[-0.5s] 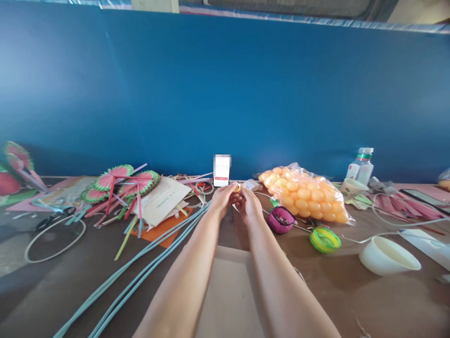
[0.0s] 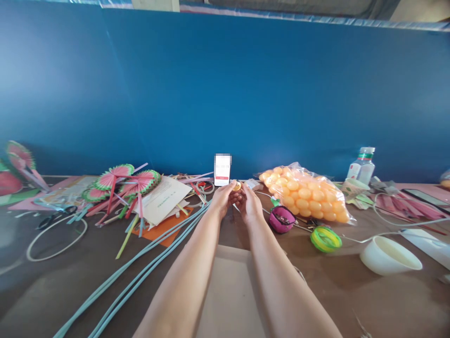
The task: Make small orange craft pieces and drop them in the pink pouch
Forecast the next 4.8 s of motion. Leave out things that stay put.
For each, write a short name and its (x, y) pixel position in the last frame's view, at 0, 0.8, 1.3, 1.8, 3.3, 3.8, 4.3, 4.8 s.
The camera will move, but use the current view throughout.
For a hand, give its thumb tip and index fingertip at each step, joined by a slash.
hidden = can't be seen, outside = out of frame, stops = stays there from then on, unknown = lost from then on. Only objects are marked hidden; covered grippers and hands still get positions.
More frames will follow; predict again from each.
small orange ball: (237, 187) (237, 187) (220, 185) stops
small wooden-handled hammer: (236, 207) (236, 207) (237, 206) (238, 194) (236, 189) (237, 187) (236, 187) (235, 192)
left hand: (237, 179)/(239, 186) (236, 177)/(238, 186) (217, 176)/(221, 183) (211, 178)/(216, 183) (214, 175)/(218, 180) stops
right hand: (242, 182)/(239, 183) (241, 184)/(239, 185) (238, 207)/(241, 200) (240, 200)/(239, 196) (237, 194)/(236, 185) (239, 192)/(238, 184) (238, 192)/(237, 184) (236, 194)/(234, 186)

